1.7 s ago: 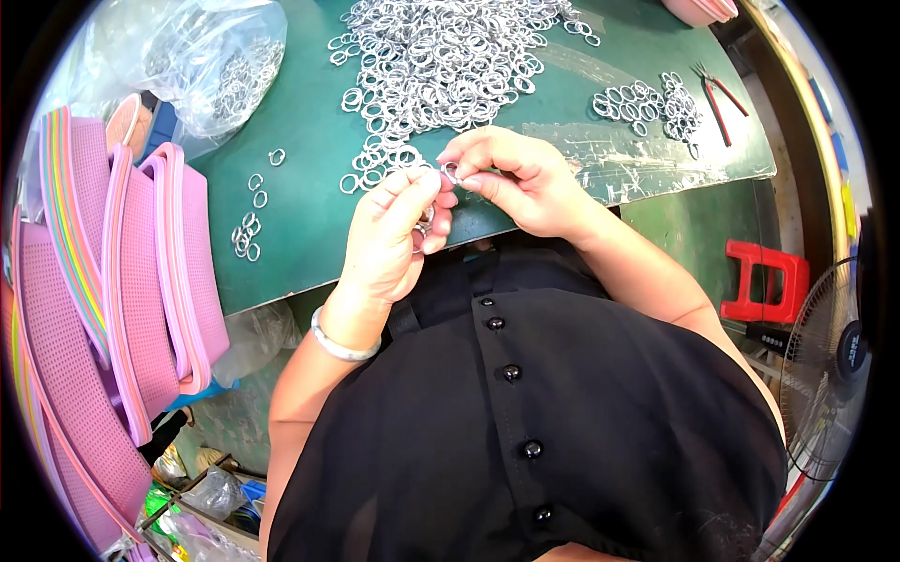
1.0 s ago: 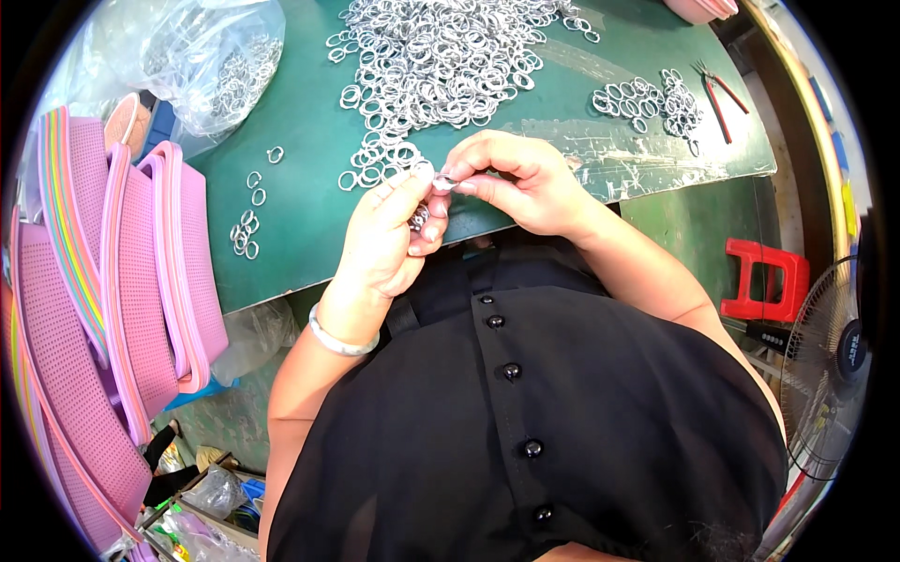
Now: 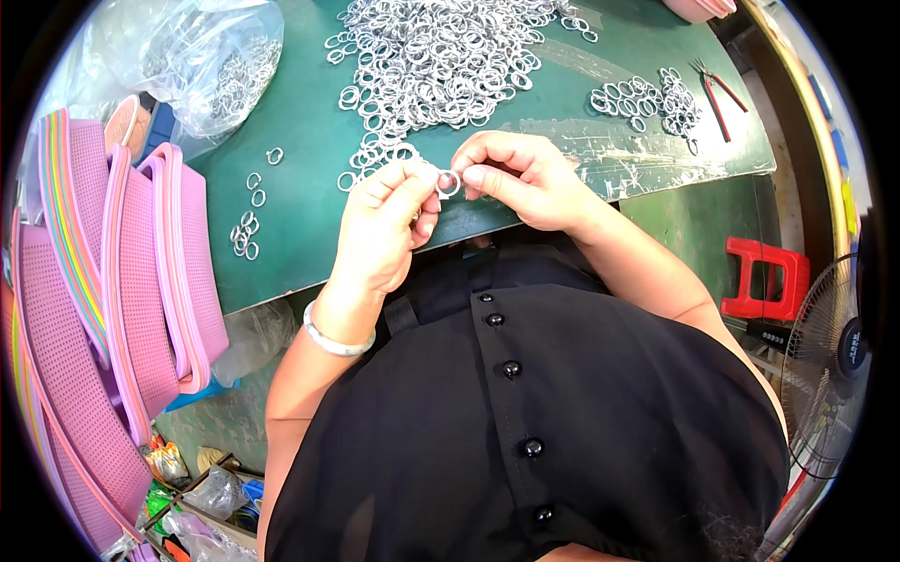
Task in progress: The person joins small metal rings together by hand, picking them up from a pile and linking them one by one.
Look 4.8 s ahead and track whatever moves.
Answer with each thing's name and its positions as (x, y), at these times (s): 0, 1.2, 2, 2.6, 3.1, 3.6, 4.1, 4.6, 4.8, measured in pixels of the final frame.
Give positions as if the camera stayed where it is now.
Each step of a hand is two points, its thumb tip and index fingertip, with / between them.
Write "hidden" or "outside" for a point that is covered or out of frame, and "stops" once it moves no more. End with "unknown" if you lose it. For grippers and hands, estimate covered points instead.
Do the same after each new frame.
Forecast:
bunch of small metal rings: hidden (377, 221) hidden hidden (406, 220) (374, 220) (398, 203) (409, 200) (411, 203)
small silver ring: hidden (425, 163) (438, 169) (433, 168) (418, 180) hidden hidden hidden hidden
small silver ring: hidden (423, 183) hidden hidden hidden (425, 185) (448, 166) (452, 169) (457, 169)
left hand: (426, 169)/(441, 182) (376, 175)/(390, 180) (427, 184)/(434, 175) (421, 170)/(433, 171) (412, 176)/(427, 170) (371, 175)/(388, 173) (446, 191)/(436, 173) (451, 188)/(443, 180) (456, 193)/(448, 180)
right hand: (470, 176)/(459, 177) (434, 168)/(434, 161) (453, 183)/(446, 169) (468, 170)/(459, 148) (464, 168)/(456, 154) (436, 194)/(435, 173) (449, 166)/(446, 171) (461, 163)/(451, 155) (462, 163)/(452, 158)

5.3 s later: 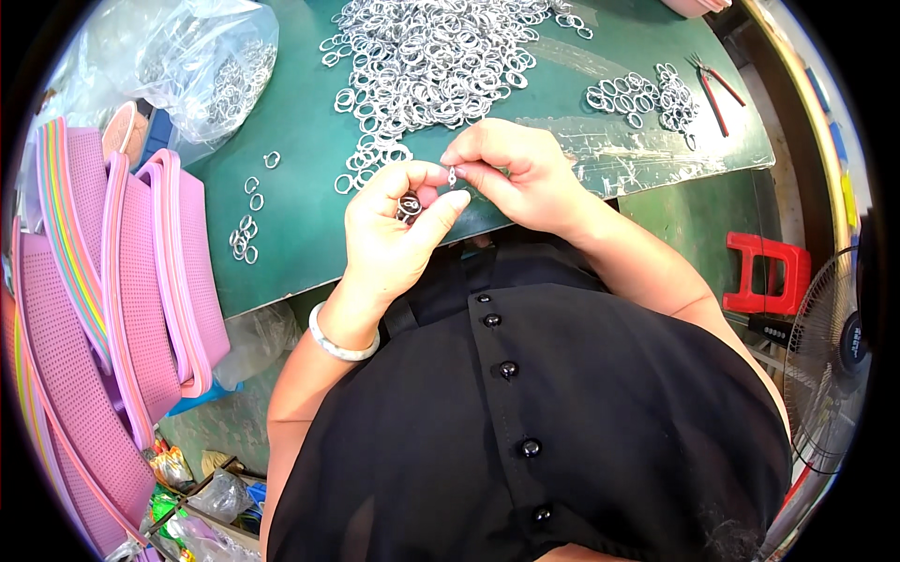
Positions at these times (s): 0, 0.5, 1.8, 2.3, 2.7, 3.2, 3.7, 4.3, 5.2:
bunch of small metal rings: (408, 208) hidden (362, 221) (374, 219) (385, 217) (382, 220) (379, 223) (360, 218) (398, 218)
left hand: (457, 199)/(446, 183) (425, 173)/(433, 173) (337, 169)/(364, 185) (399, 187)/(406, 178) (431, 198)/(425, 185) (398, 173)/(411, 179) (382, 176)/(398, 184) (343, 174)/(372, 174) (405, 168)/(415, 168)
right hand: (459, 169)/(452, 160) (463, 163)/(454, 154) (431, 189)/(425, 167) (443, 185)/(442, 177) (446, 186)/(438, 164) (452, 173)/(435, 139) (447, 166)/(434, 148) (405, 163)/(410, 147) (429, 157)/(424, 169)

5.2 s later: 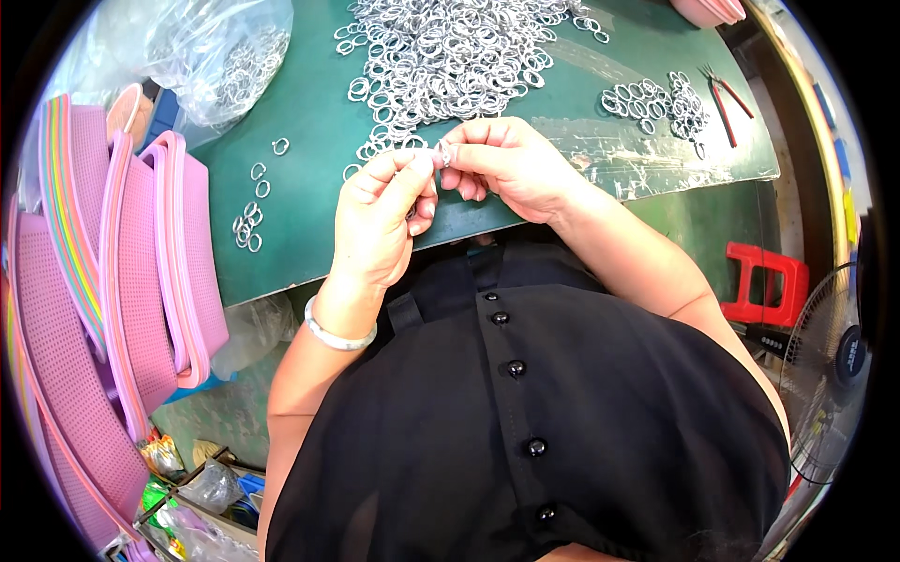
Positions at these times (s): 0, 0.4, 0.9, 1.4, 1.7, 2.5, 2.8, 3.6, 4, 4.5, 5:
bunch of small metal rings: (411, 211) (409, 209) (411, 208) (408, 206) (404, 203) (410, 208) (392, 213) (353, 225) (354, 225) (354, 227) (350, 234)
small silver ring: (440, 156) (442, 158) (440, 158) (440, 155) (429, 154) (423, 162) (453, 192) (464, 189) hidden hidden hidden
small silver ring: (413, 184) (413, 184) (413, 184) (413, 184) (413, 184) (413, 184) (413, 184) (413, 184) (413, 184) (413, 184) (518, 125)
left hand: (420, 160)/(431, 161) (419, 163)/(434, 161) (423, 158)/(429, 164) (417, 156)/(425, 164) (411, 151)/(421, 158) (422, 160)/(434, 170) (442, 174)/(433, 179) (359, 181)/(377, 184) (360, 181)/(377, 184) (355, 182)/(374, 183) (351, 190)/(372, 188)
right hand: (445, 150)/(439, 162) (449, 153)/(445, 164) (451, 157)/(451, 168) (454, 155)/(454, 168) (449, 154)/(448, 166) (453, 156)/(435, 144) (473, 171)/(467, 164) (470, 200)/(473, 178) (621, 110)/(629, 97) (421, 190)/(424, 170) (533, 121)/(541, 117)

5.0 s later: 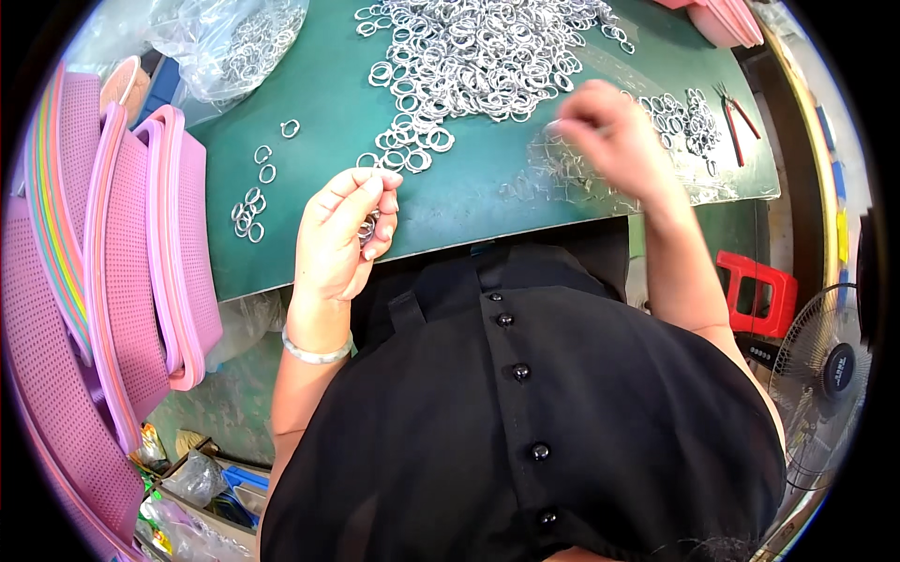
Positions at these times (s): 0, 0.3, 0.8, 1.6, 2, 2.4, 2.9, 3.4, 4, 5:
bunch of small metal rings: (367, 226) (360, 215) (371, 221) (405, 184) (413, 187) (413, 198) (414, 211) (397, 197) (416, 208) (413, 193)
small silver ring: (440, 139) (440, 139) (447, 135) (458, 159) (466, 170) (462, 173) (440, 162) hidden hidden hidden
small silver ring: hidden hidden hidden (448, 137) (448, 137) (448, 137) (448, 137) (447, 138) (468, 150) (462, 158)
left hand: (373, 179)/(394, 179) (359, 170)/(386, 166) (370, 170)/(397, 172) (445, 170)/(447, 164) (452, 176)/(453, 170) (441, 166)/(449, 165) (428, 159)/(445, 164) (384, 152)/(417, 146) (431, 162)/(446, 154) (457, 172)/(450, 164)
right hand: (565, 126)/(572, 122) (655, 105)/(658, 99) (459, 152)/(458, 136) (472, 182)/(472, 168) (485, 169)/(486, 142) (489, 172)/(488, 145) (491, 167)/(485, 149) (462, 153)/(461, 145) (478, 150)/(461, 159) (478, 165)/(467, 158)

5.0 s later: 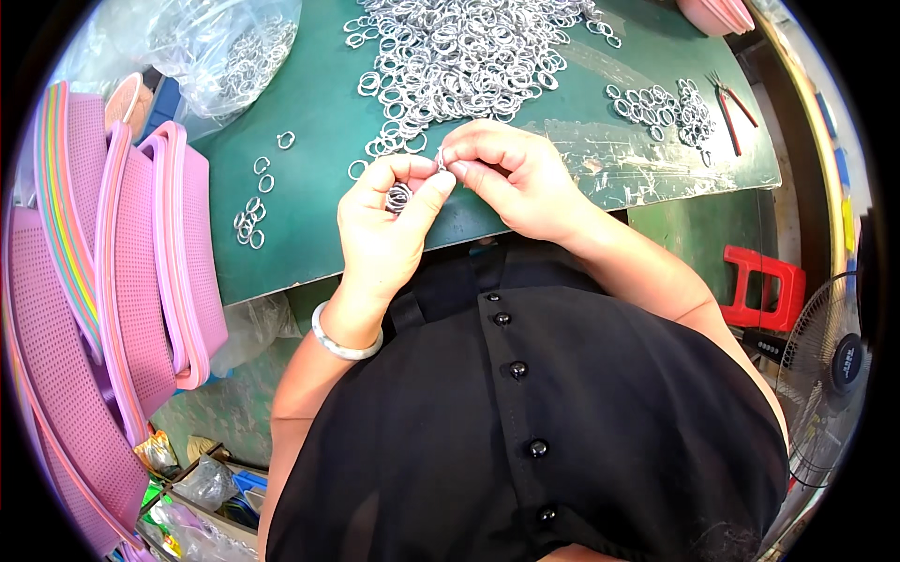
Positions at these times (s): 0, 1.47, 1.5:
bunch of small metal rings: (398, 198) (393, 217) (397, 218)
small silver ring: (415, 140) (452, 161) (453, 161)
left hand: (439, 175)/(432, 168) (400, 171)/(411, 167) (406, 173)/(418, 169)
right hand: (459, 167)/(449, 161) (468, 157)/(471, 158) (469, 156)/(473, 160)

